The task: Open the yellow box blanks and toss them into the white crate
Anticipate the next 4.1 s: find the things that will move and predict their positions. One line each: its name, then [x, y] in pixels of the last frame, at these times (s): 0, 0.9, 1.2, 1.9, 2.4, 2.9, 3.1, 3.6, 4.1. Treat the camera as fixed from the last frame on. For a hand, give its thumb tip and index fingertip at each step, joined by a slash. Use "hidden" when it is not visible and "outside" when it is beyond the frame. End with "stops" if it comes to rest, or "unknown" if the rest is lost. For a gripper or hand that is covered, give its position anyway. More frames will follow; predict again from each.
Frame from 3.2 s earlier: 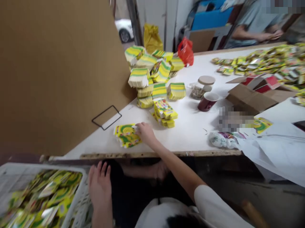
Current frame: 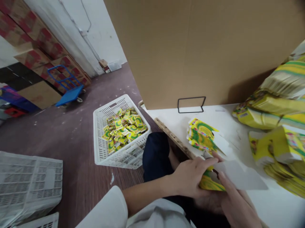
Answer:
yellow box blank: [213, 178] [202, 169] [205, 166] hidden hidden hidden hidden hidden hidden
yellow box blank: [204, 129] [204, 129] [204, 129] [206, 126] [206, 131] [211, 139] [212, 141] [221, 134] [191, 161]
left hand: [220, 196]/[218, 161] [198, 179]/[205, 154] [202, 174]/[206, 153] [156, 136]/[156, 135] [205, 148]/[209, 115] [201, 146]/[207, 135] [205, 148]/[212, 136] [204, 148]/[195, 128] [195, 159]/[199, 149]
right hand: [216, 173]/[215, 155] [204, 180]/[200, 169] [207, 173]/[220, 151] [212, 134]/[215, 132] [208, 133]/[212, 133] [213, 144]/[214, 141] [214, 147]/[215, 144] [226, 151]/[232, 151] [203, 170]/[209, 172]

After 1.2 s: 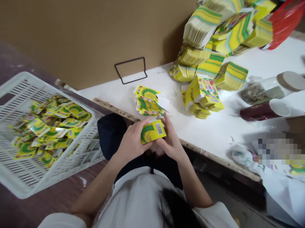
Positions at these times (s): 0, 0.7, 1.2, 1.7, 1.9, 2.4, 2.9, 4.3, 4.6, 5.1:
yellow box blank: [149, 94] [149, 94] [151, 98] [156, 104] [157, 106] [159, 97] [140, 134] [147, 136] [155, 143] [151, 139]
left hand: [153, 139]/[151, 120] [95, 125]/[98, 123] [152, 115]/[148, 80] [150, 114]/[153, 102] [153, 115]/[157, 101] [146, 117]/[134, 99] [142, 131]/[145, 119] [147, 149]/[145, 120] [156, 148]/[156, 126] [155, 143]/[154, 124]
right hand: [154, 138]/[161, 114] [155, 100]/[158, 97] [153, 100]/[156, 99] [158, 109]/[158, 106] [159, 111]/[159, 107] [165, 111]/[169, 109] [150, 137]/[155, 136] [151, 143]/[145, 140] [162, 136]/[164, 120] [155, 141]/[148, 125]

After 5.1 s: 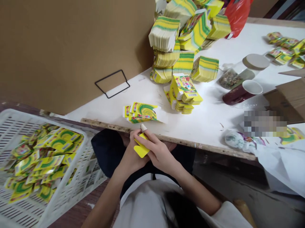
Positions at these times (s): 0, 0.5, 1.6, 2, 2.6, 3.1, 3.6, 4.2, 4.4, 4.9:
yellow box blank: [145, 110] [145, 110] [142, 110] [137, 111] [128, 112] [118, 134] [122, 140] [131, 134] [138, 138] [148, 148]
left hand: [149, 149]/[142, 130] [144, 152]/[140, 134] [129, 120]/[120, 110] [133, 115]/[123, 107] [121, 121]/[121, 115] [126, 129]/[126, 114] [119, 140]/[128, 125] [128, 132]/[127, 130] [89, 156]/[107, 119] [151, 150]/[144, 128]
right hand: [145, 147]/[134, 134] [146, 152]/[142, 143] [154, 117]/[150, 109] [149, 117]/[144, 109] [142, 119]/[143, 110] [138, 133]/[140, 126] [137, 149]/[141, 135] [141, 140]/[145, 142] [154, 135]/[147, 136] [155, 137]/[153, 121]

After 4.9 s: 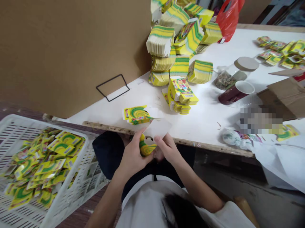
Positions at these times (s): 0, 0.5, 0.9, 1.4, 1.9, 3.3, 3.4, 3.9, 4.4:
yellow box blank: [148, 145] [149, 136] [144, 138] [143, 140] [44, 158] stops
yellow box blank: [137, 114] [137, 114] [137, 114] [137, 114] [136, 113] [126, 142] [122, 142] [131, 138] [138, 143]
left hand: [151, 150]/[144, 128] [153, 149]/[147, 129] [148, 146]/[139, 130] [147, 149]/[135, 128] [64, 153]/[57, 156] [128, 138]/[132, 131] [121, 139]/[129, 133] [124, 136]/[125, 136] [145, 149]/[136, 129]
right hand: [155, 136]/[152, 121] [145, 144]/[142, 127] [148, 144]/[143, 134] [145, 149]/[148, 122] [144, 116]/[142, 110] [135, 149]/[139, 141] [132, 155]/[136, 143] [143, 138]/[143, 141] [146, 142]/[156, 117]

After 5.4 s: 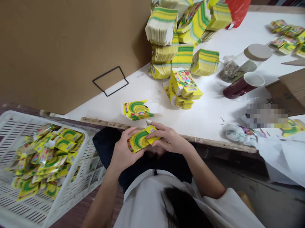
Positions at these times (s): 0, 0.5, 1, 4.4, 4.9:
yellow box blank: [136, 108] [136, 108] [136, 108] [139, 139] [143, 142]
left hand: [146, 147]/[137, 128] [145, 146]/[135, 129] [75, 142]/[70, 145] unknown
right hand: [149, 145]/[145, 139] [143, 141]/[143, 122] [144, 112]/[143, 106] [142, 145]/[138, 136] [142, 146]/[140, 129]

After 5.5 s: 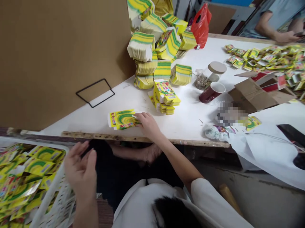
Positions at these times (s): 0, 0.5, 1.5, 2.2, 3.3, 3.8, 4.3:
yellow box blank: [124, 118] [111, 145] [120, 146] [126, 151] [132, 151] [127, 149] [17, 168]
left hand: [95, 151]/[79, 143] [110, 142]/[106, 129] unknown
right hand: [136, 124]/[132, 117] [127, 153]/[126, 137] [126, 154]/[123, 142] [135, 152]/[140, 124] [137, 158]/[132, 150] [130, 148]/[130, 126] [134, 121]/[130, 111]

